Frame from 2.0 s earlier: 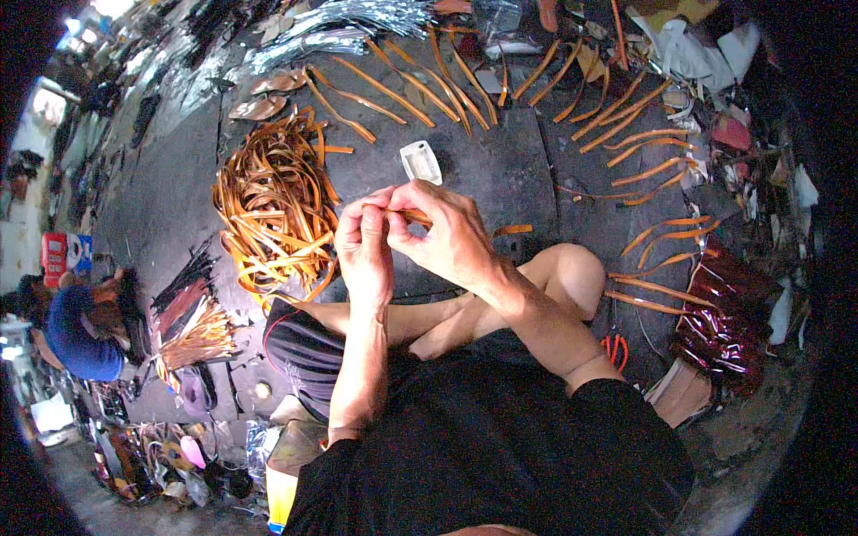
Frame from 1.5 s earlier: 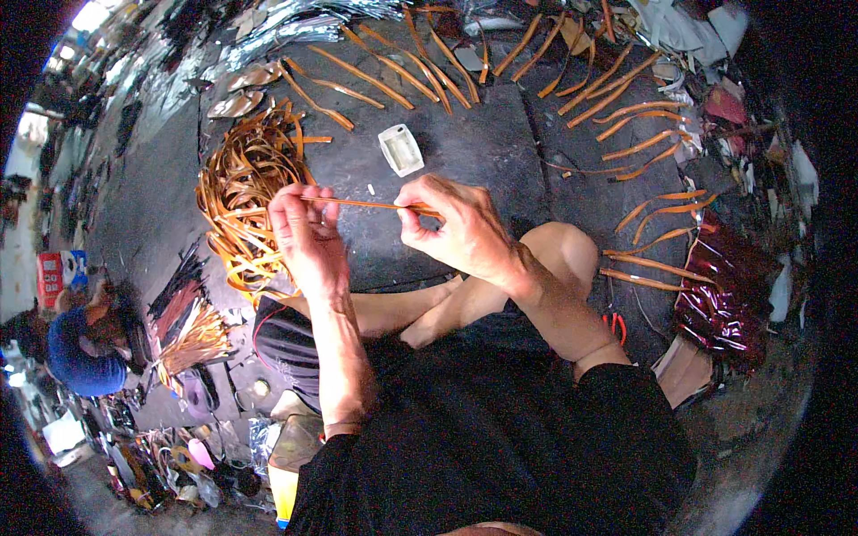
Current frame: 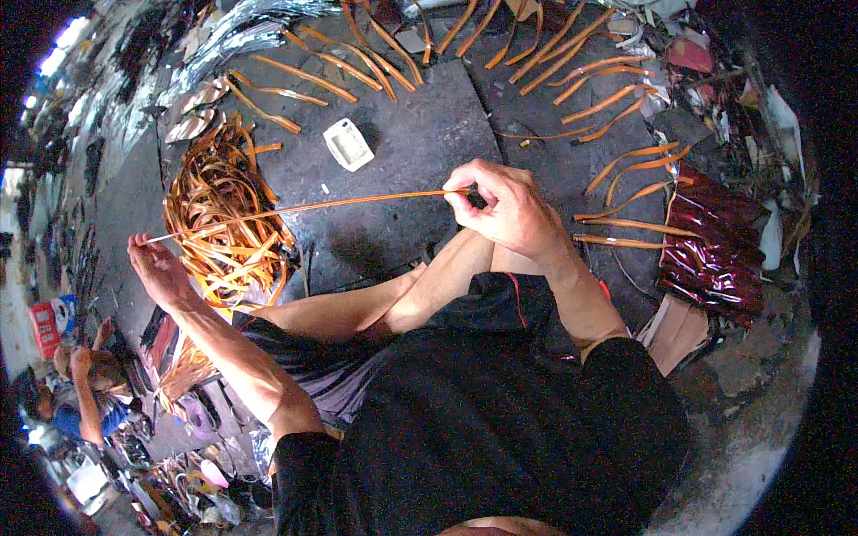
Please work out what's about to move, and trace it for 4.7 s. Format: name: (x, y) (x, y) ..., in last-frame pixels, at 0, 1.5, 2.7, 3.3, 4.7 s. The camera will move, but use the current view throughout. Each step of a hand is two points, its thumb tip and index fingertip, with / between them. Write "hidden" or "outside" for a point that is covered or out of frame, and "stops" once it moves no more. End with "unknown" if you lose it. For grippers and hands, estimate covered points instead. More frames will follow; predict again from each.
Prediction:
orange-brown leather strip: (322, 205) (309, 219) (406, 202) (393, 217) (393, 217)
orange-brown leather strip: (613, 122) (613, 122) (628, 116) (504, 127) (394, 179)
left hand: (134, 251)/(136, 238) (315, 223)/(308, 214) (315, 242)/(329, 234) (460, 153)/(460, 139) (332, 185)/(343, 174)
right hand: (455, 199)/(455, 188) (330, 225)/(330, 211) (592, 143)/(589, 136) (511, 137)/(496, 126) (391, 191)/(396, 172)

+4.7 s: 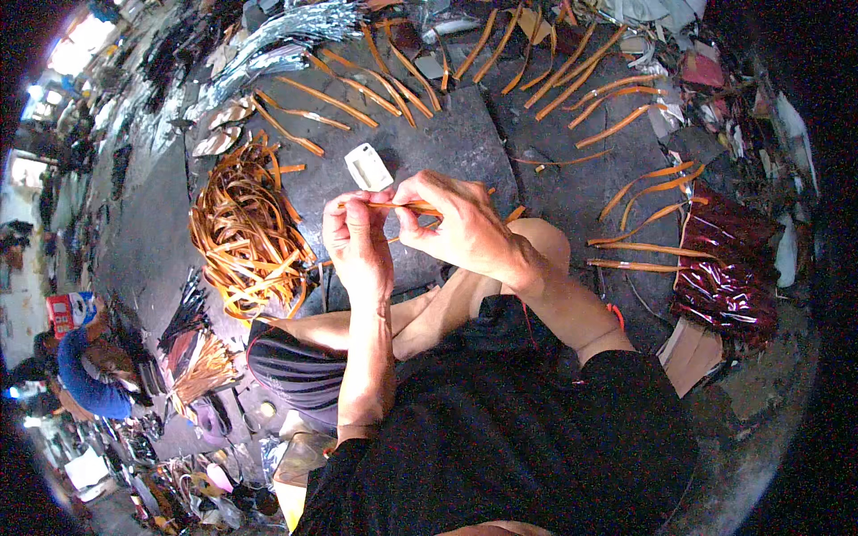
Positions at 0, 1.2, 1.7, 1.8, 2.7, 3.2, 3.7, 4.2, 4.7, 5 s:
orange-brown leather strip: (395, 205) (358, 217) (307, 311) (319, 331) (434, 247) (457, 234) (439, 195) (440, 205) stops
orange-brown leather strip: (614, 127) (614, 127) (614, 127) (614, 127) (614, 127) (614, 127) (614, 127) (629, 120) (508, 157) (478, 179)
left hand: (348, 208)/(358, 198) (175, 254)/(180, 238) (197, 323)/(186, 317) (236, 319)/(221, 312) (411, 262)/(407, 256) (401, 252)/(399, 244) (344, 253)/(342, 240) (363, 255)/(358, 240) (485, 168)/(484, 162) (448, 174)/(448, 174)
right hand: (403, 214)/(406, 197) (459, 220)/(459, 207) (403, 286)/(404, 283) (394, 303)/(397, 298) (467, 247)/(473, 237) (513, 226)/(517, 221) (545, 171)/(541, 164) (589, 146)/(583, 140) (507, 169)/(504, 143) (467, 194)/(468, 169)

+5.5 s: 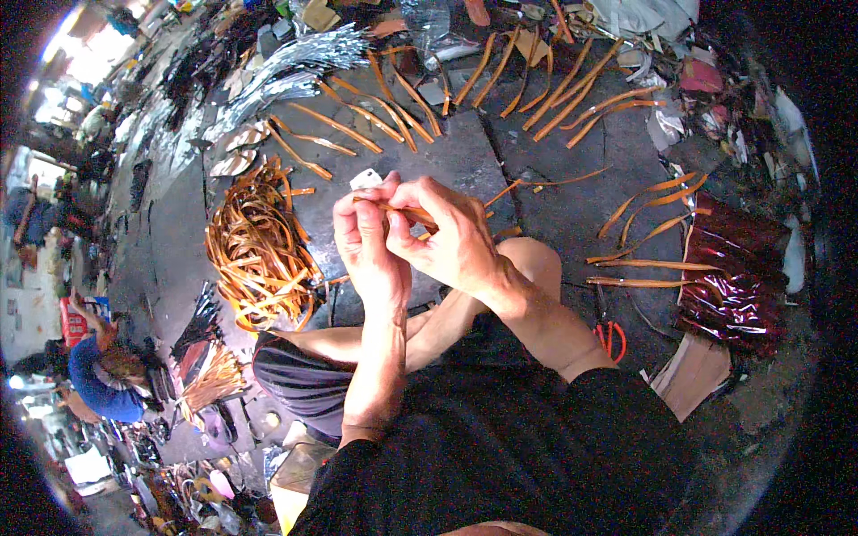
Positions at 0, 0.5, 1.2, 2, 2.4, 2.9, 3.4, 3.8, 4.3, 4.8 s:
orange-brown leather strip: (395, 209) (296, 235) (315, 251) (436, 214) (390, 229) stops
orange-brown leather strip: (607, 113) (607, 113) (607, 113) (607, 113) (607, 113) (630, 108) (475, 180) (430, 204) (362, 214) (339, 227)
left hand: (360, 206)/(369, 196) (213, 225)/(221, 207) (148, 252)/(154, 242) (243, 252)/(237, 244) (306, 241)/(302, 231) (338, 233)/(339, 225) (456, 185)/(457, 183) (408, 208)/(412, 193) (308, 216)/(318, 208) (230, 228)/(235, 218)
right hand: (392, 219)/(398, 205) (373, 244)/(372, 231) (422, 264)/(419, 253) (536, 200)/(534, 193) (572, 146)/(568, 136) (574, 146)/(573, 144) (469, 199)/(466, 171) (430, 215)/(435, 199) (407, 228)/(408, 217) (424, 235)/(421, 225)

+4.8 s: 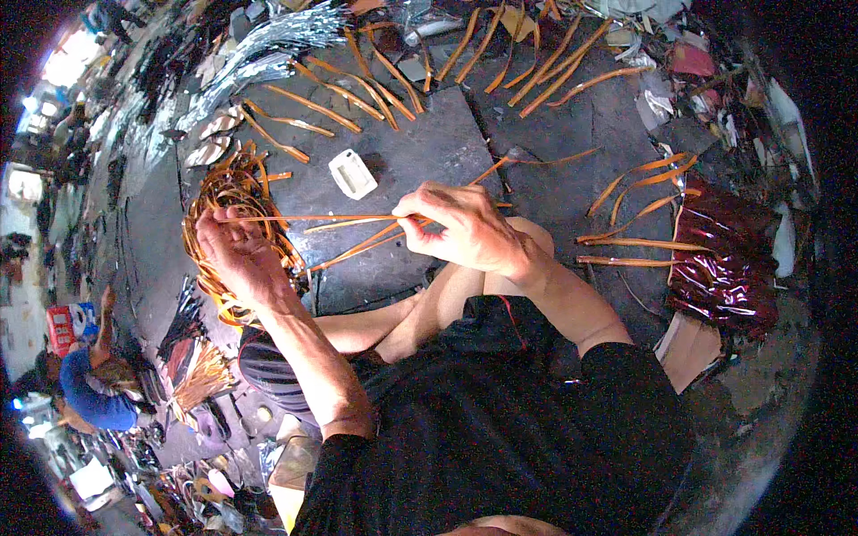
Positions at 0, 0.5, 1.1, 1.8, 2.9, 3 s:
orange-brown leather strip: (322, 218) (334, 213) (384, 194) (407, 214) hidden hidden
orange-brown leather strip: (594, 80) (594, 80) (594, 80) (620, 78) (413, 206) (409, 205)
left hand: (205, 224)/(209, 212) (161, 242)/(167, 231) (216, 230)/(202, 226) (382, 235)/(376, 225) (390, 187)/(390, 186) (383, 186)/(384, 187)
right hand: (412, 220)/(409, 210) (453, 214)/(453, 203) (513, 183)/(513, 175) (567, 111)/(567, 105) (416, 200)/(417, 177) (411, 201)/(411, 178)

